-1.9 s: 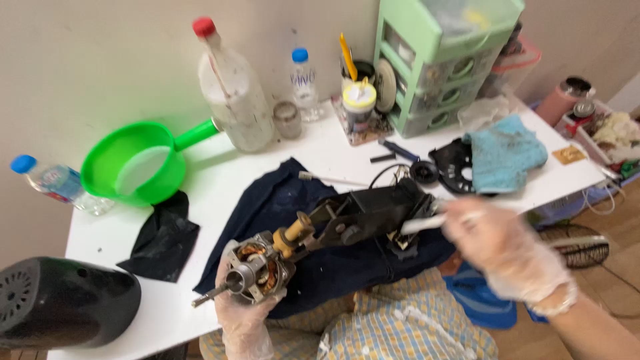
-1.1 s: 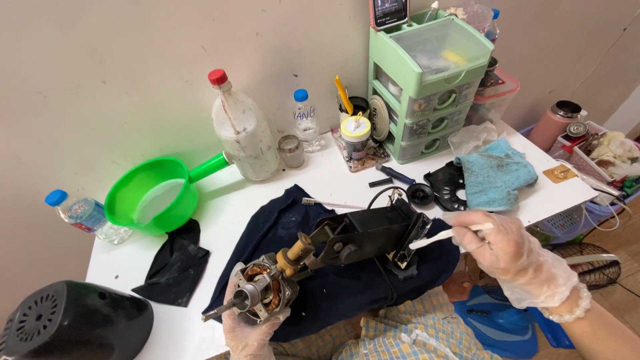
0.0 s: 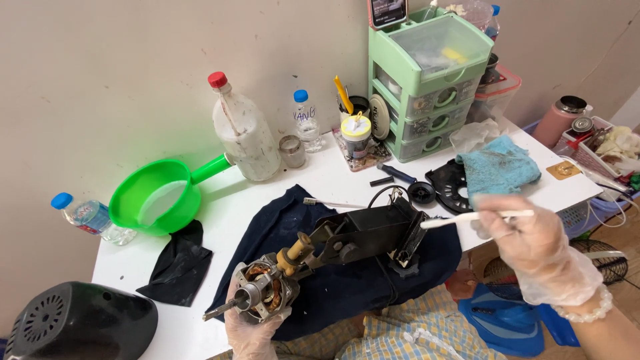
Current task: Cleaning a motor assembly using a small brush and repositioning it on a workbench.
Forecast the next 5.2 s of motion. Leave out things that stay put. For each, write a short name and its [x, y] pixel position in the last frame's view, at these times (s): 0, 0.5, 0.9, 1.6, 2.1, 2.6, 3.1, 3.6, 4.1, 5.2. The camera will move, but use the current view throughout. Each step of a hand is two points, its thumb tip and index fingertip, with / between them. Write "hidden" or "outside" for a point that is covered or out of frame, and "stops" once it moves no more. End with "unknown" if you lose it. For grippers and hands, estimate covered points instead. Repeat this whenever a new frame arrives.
white toothbrush: [476, 216] [473, 214] [452, 231] [450, 230] [459, 225] [463, 227] [474, 229] [497, 231] [471, 249] [473, 249]
left hand: [286, 313]/[239, 268] [278, 319]/[238, 267] [268, 317]/[237, 269] [281, 310]/[237, 264] [280, 312]/[236, 265] [237, 292]/[234, 266] [239, 292]/[236, 265] [231, 290]/[232, 265] [279, 311]/[235, 264] [228, 283]/[235, 261]
right hand: [483, 217]/[480, 205] [480, 216]/[475, 201] [458, 231]/[453, 219] [457, 233]/[449, 219] [465, 229]/[460, 214] [469, 229]/[467, 216] [482, 233]/[481, 218] [503, 237]/[503, 220] [482, 263]/[473, 250] [470, 256]/[463, 234]

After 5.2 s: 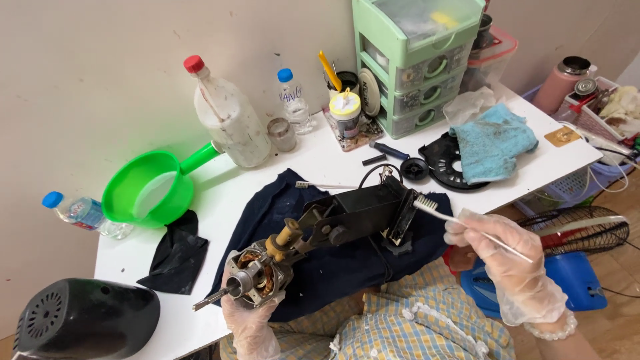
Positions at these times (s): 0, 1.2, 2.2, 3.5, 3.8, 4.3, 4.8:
white toothbrush: [472, 230] [462, 232] [465, 204] [466, 203] [473, 197] [460, 206] [465, 206]
left hand: [227, 274]/[233, 251] [280, 298]/[232, 256] [284, 296]/[234, 257] [280, 298]/[230, 258] [279, 298]/[233, 257] [230, 267]/[259, 254] [274, 303]/[231, 260]
right hand: [470, 237]/[462, 215] [455, 239]/[446, 225] [461, 203]/[449, 201] [459, 204]/[448, 198] [468, 195]/[458, 191] [452, 207]/[442, 200] [459, 208]/[445, 202]

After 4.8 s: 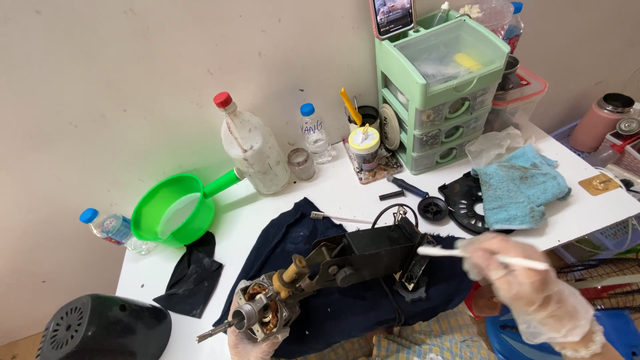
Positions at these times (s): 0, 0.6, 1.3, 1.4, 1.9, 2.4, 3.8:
white toothbrush: [483, 256] [488, 251] [486, 252] [475, 260] [480, 266] [476, 270] [492, 261]
left hand: [280, 336]/[242, 286] [248, 313]/[241, 283] [280, 334]/[242, 286] [255, 327]/[238, 286] [283, 331]/[241, 284] stops
right hand: [477, 258]/[462, 249] [483, 249]/[471, 245] [483, 254]/[469, 246] [464, 261]/[453, 251] [471, 266]/[460, 259] [473, 269]/[462, 259] [492, 261]/[476, 252]

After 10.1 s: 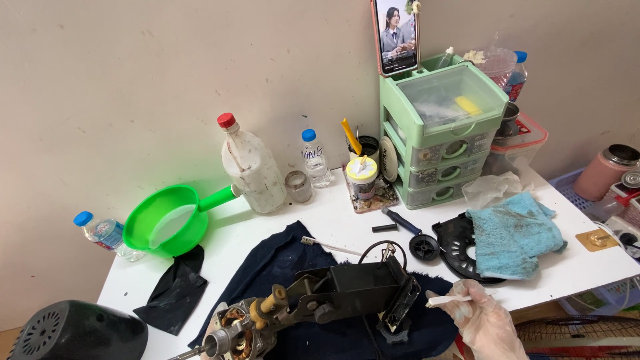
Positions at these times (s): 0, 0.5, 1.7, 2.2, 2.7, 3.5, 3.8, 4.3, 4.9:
white toothbrush: [450, 299] [430, 243] hidden [174, 215] [185, 211] [276, 235] [286, 203] [455, 340] [452, 329]
right hand: [473, 284]/[466, 296] [424, 245]/[414, 245] [206, 211]/[211, 209] [173, 202]/[186, 202] [179, 201]/[189, 206] [266, 225]/[275, 227] [280, 201]/[281, 207] [446, 338]/[449, 322] [448, 322]/[445, 308]

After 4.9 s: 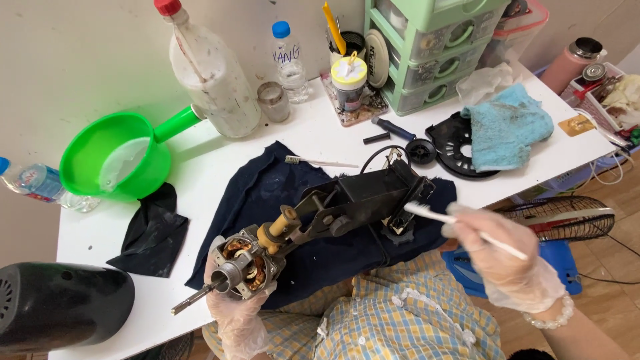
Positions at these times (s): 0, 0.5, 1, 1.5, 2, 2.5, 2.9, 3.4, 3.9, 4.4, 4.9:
fan motor assembly with black bracket: [314, 221] [316, 222] [321, 224] [319, 224] [312, 217] [311, 216] [305, 213] stops
white toothbrush: [467, 229] [432, 240] [442, 240] [449, 230] [442, 234] [439, 232] [434, 235] [430, 230] stops
left hand: [218, 248]/[241, 230] [218, 243]/[244, 231] [218, 248]/[241, 235] [219, 248]/[240, 233] [267, 282]/[219, 236] [247, 267]/[221, 235] [259, 280]/[218, 234] stops
right hand: [464, 223]/[459, 211] [429, 237]/[427, 226] [436, 235]/[435, 230] [438, 231]/[435, 226] [433, 232]/[432, 229] [433, 228]/[428, 229] [426, 228]/[424, 230] [422, 230]/[416, 225] [425, 229]/[418, 222] [425, 232]/[419, 219] [424, 235]/[416, 218]

